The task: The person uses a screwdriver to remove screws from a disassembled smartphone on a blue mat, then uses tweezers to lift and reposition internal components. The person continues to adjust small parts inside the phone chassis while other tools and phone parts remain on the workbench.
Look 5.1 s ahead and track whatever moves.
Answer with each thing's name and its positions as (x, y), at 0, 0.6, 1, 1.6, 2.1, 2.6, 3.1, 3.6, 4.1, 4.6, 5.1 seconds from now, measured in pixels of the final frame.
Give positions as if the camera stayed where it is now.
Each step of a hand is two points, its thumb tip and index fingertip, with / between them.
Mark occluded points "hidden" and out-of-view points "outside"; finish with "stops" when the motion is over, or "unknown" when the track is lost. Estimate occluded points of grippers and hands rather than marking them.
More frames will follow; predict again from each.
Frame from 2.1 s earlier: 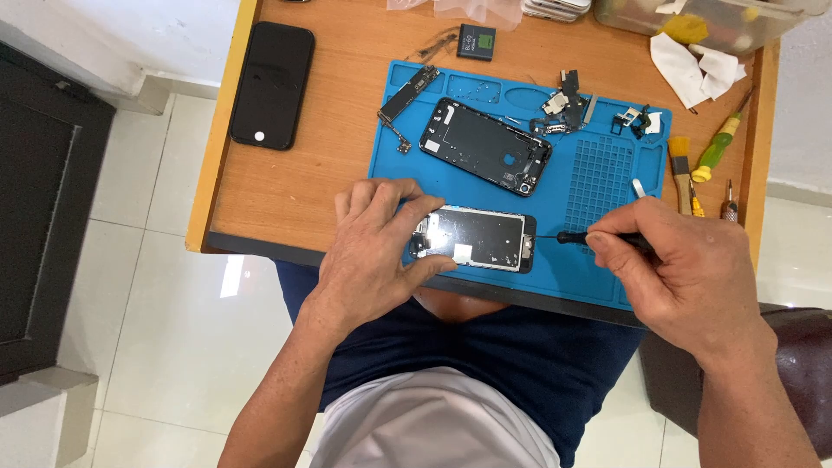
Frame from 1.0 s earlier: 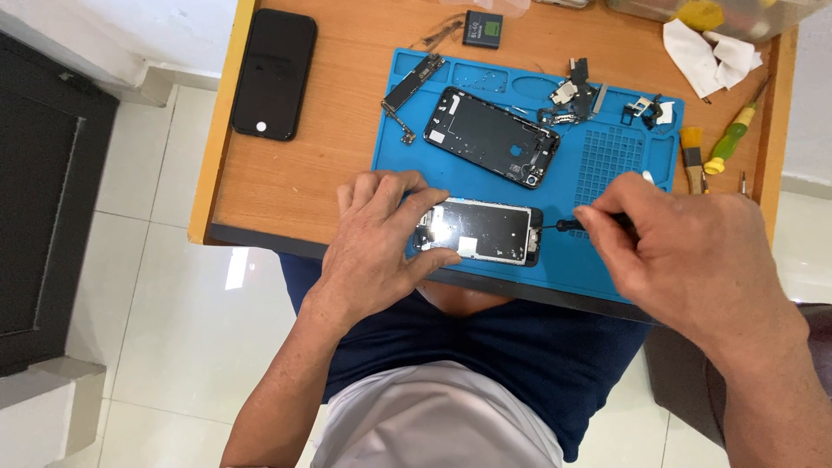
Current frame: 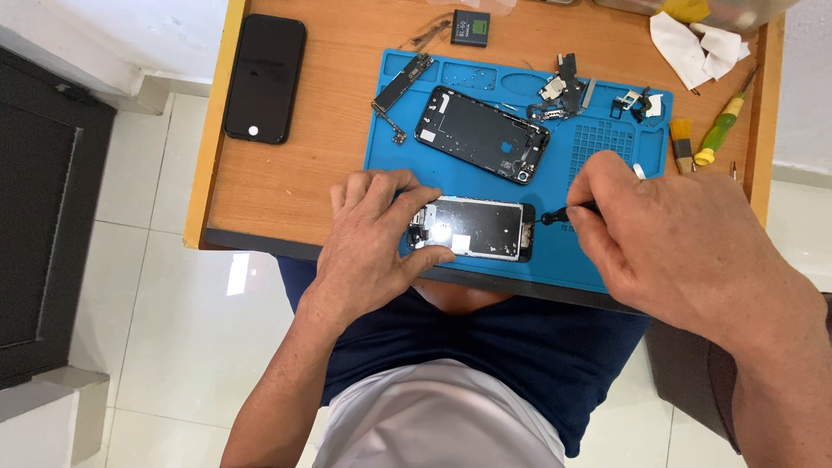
black precision screwdriver: (567, 213) (566, 208) (572, 204) (570, 214) (587, 219) (604, 220) (605, 238) (610, 240) (619, 243) stops
left hand: (455, 255)/(437, 194) (458, 257)/(439, 194) (457, 256)/(438, 195) (458, 256)/(439, 195) (455, 257)/(437, 195) (453, 256)/(439, 187) (448, 253)/(435, 194) (444, 252)/(440, 194) (446, 255)/(441, 199) (492, 230)/(502, 231) (510, 232)/(524, 239)
right hand: (582, 206)/(601, 201) (581, 191)/(615, 191) (568, 199)/(624, 192) (582, 206)/(597, 209) (601, 209)/(612, 218) (623, 212)/(629, 218) (631, 237)/(622, 236) (631, 238)/(632, 234) (657, 244)/(640, 237) (665, 241)/(648, 237) (669, 238)/(643, 237)

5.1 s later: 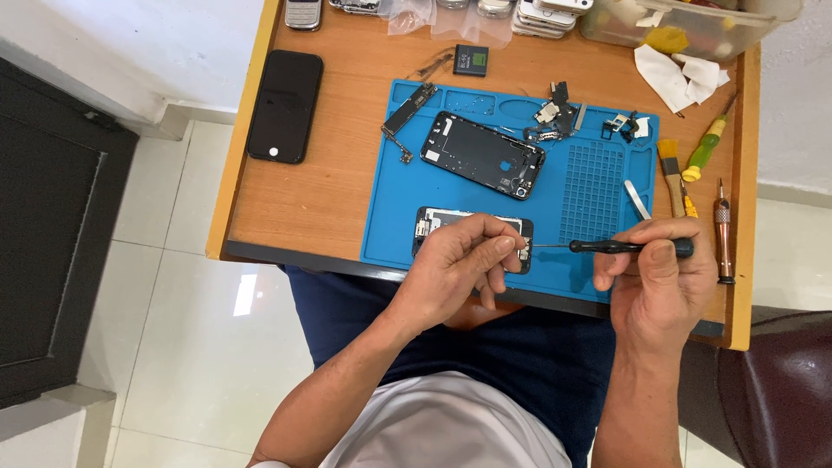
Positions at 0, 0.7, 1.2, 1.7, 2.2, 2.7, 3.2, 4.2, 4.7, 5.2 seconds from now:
black precision screwdriver: (612, 246) (609, 258) (610, 280) (585, 280) (583, 279) (583, 279) (584, 274) stops
left hand: (509, 240)/(523, 246) (511, 241)/(512, 258) (503, 231)/(507, 253) (496, 225)/(504, 239) stops
right hand: (656, 242)/(634, 244) (646, 259)/(637, 252) (645, 296)/(642, 280) (608, 306)/(610, 289) (603, 303)/(603, 287) (607, 303)/(605, 284) (608, 295)/(608, 280) (622, 294)/(619, 275) (616, 295)/(618, 282) (614, 297)/(617, 283)

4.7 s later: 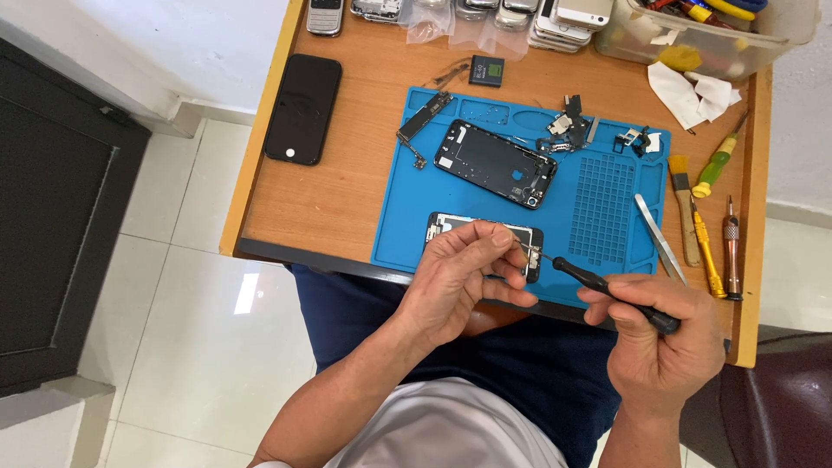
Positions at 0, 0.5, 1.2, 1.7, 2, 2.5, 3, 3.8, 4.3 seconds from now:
black precision screwdriver: (598, 283) (597, 285) (598, 289) (596, 289) (601, 285) (604, 285) (628, 260) (614, 232) (618, 233)
left hand: (507, 234)/(514, 251) (508, 236)/(513, 252) (508, 235)/(513, 255) (507, 236)/(513, 254) (507, 239)/(512, 257) (498, 232)/(514, 249) (492, 253)/(494, 254) (480, 209)/(478, 155) (482, 199)/(461, 187)
right hand: (624, 305)/(626, 293) (622, 307)/(624, 293) (627, 313)/(629, 297) (623, 312)/(623, 296) (630, 305)/(634, 293) (636, 303)/(632, 288) (654, 257)/(656, 257) (645, 229)/(638, 230) (650, 233)/(642, 233)

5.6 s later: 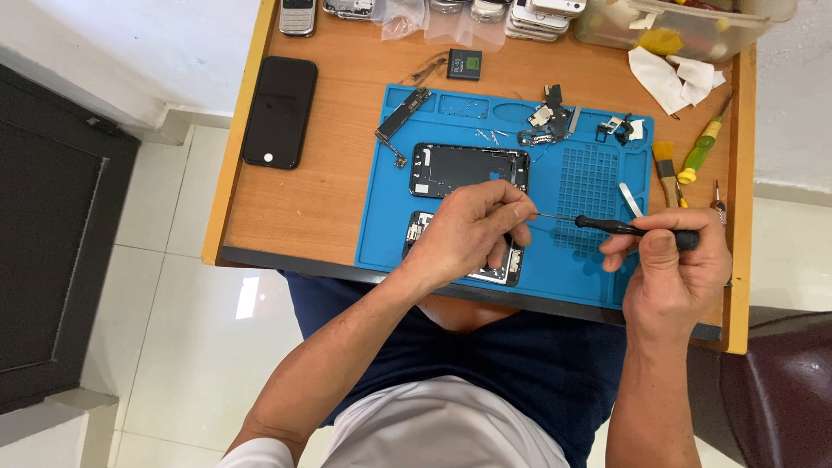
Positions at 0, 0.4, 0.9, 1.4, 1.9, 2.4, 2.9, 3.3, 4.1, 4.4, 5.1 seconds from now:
black precision screwdriver: (616, 227) (617, 227) (615, 229) (617, 237) (616, 236) (615, 237) (617, 237) (612, 253) (584, 258) (581, 258) (569, 256)
left hand: (524, 204)/(529, 224) (528, 205)/(533, 222) (526, 202)/(531, 223) (527, 204)/(531, 227) (527, 206)/(529, 229) (527, 207)/(528, 231) (521, 201)/(533, 226) (506, 229)/(499, 235) (502, 275)/(489, 226) stops
right hand: (654, 229)/(645, 227) (653, 229)/(645, 227) (654, 235)/(645, 230) (662, 247)/(652, 240) (658, 245)/(649, 239) (655, 246)/(648, 239) (657, 246)/(649, 239) (645, 255)/(637, 249) (601, 261)/(593, 254) (597, 260)/(589, 255) (576, 261)/(578, 253)

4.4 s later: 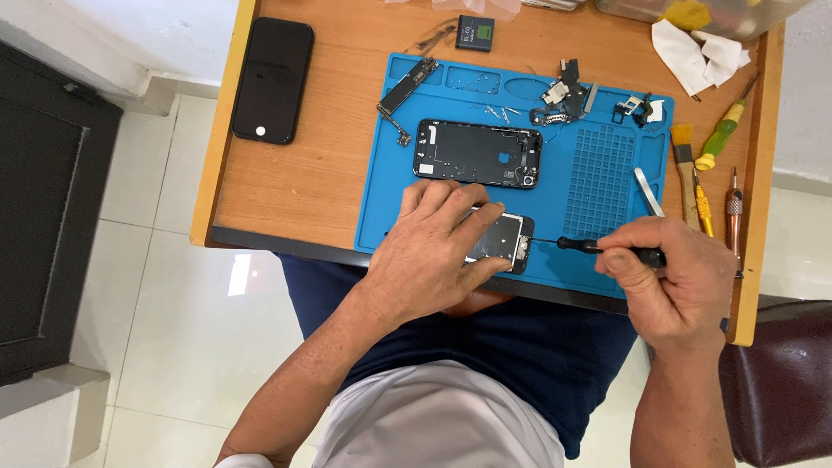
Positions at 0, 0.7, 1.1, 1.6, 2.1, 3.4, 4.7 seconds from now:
black precision screwdriver: (597, 247) (583, 244) (571, 234) (574, 229) (573, 229) (580, 236) (639, 187)
left hand: (510, 263)/(499, 211) (509, 264)/(499, 212) (512, 263)/(500, 210) (512, 263)/(500, 210) (515, 262)/(500, 209) (514, 262)/(502, 212) (437, 267)/(426, 197)
right hand: (616, 250)/(604, 244) (591, 250)/(592, 241) (566, 221)/(629, 247) (581, 199)/(637, 233) (578, 206)/(631, 234) (590, 232)/(618, 242) (496, 272)/(525, 216)

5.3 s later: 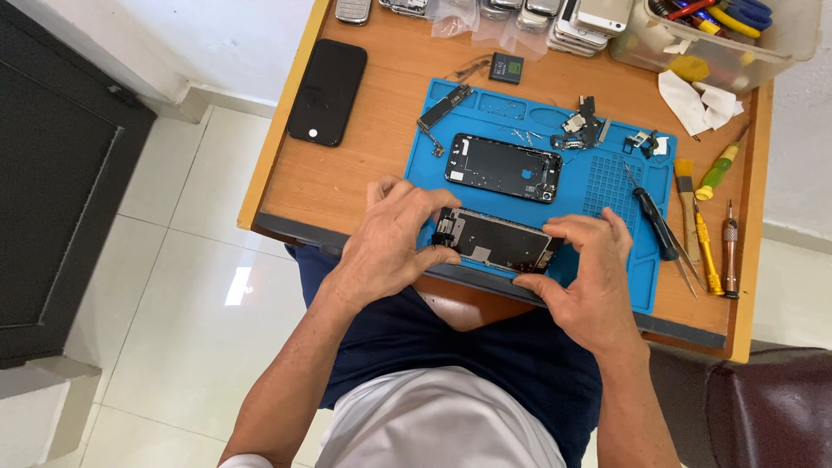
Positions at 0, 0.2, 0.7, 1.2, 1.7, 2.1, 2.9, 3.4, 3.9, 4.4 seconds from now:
phone display assembly: (495, 242) (497, 244) (502, 247) (505, 241) (509, 237) (508, 237) (510, 236) (521, 239) (520, 244) (513, 258)
left hand: (456, 261)/(456, 202) (453, 255)/(457, 209) (444, 248)/(457, 225) (444, 242)/(452, 223) (445, 239)/(456, 209) (442, 226)/(451, 207) (456, 238)/(456, 214) (471, 258)/(473, 197) (458, 246)/(472, 203) (449, 242)/(455, 235)
right hand: (516, 276)/(548, 232) (542, 256)/(554, 237) (549, 254)/(558, 252) (552, 256)/(564, 248) (553, 248)/(570, 220) (552, 248)/(569, 216) (554, 243)/(571, 216) (566, 244)/(577, 214) (563, 253)/(576, 234) (552, 267)/(570, 270)

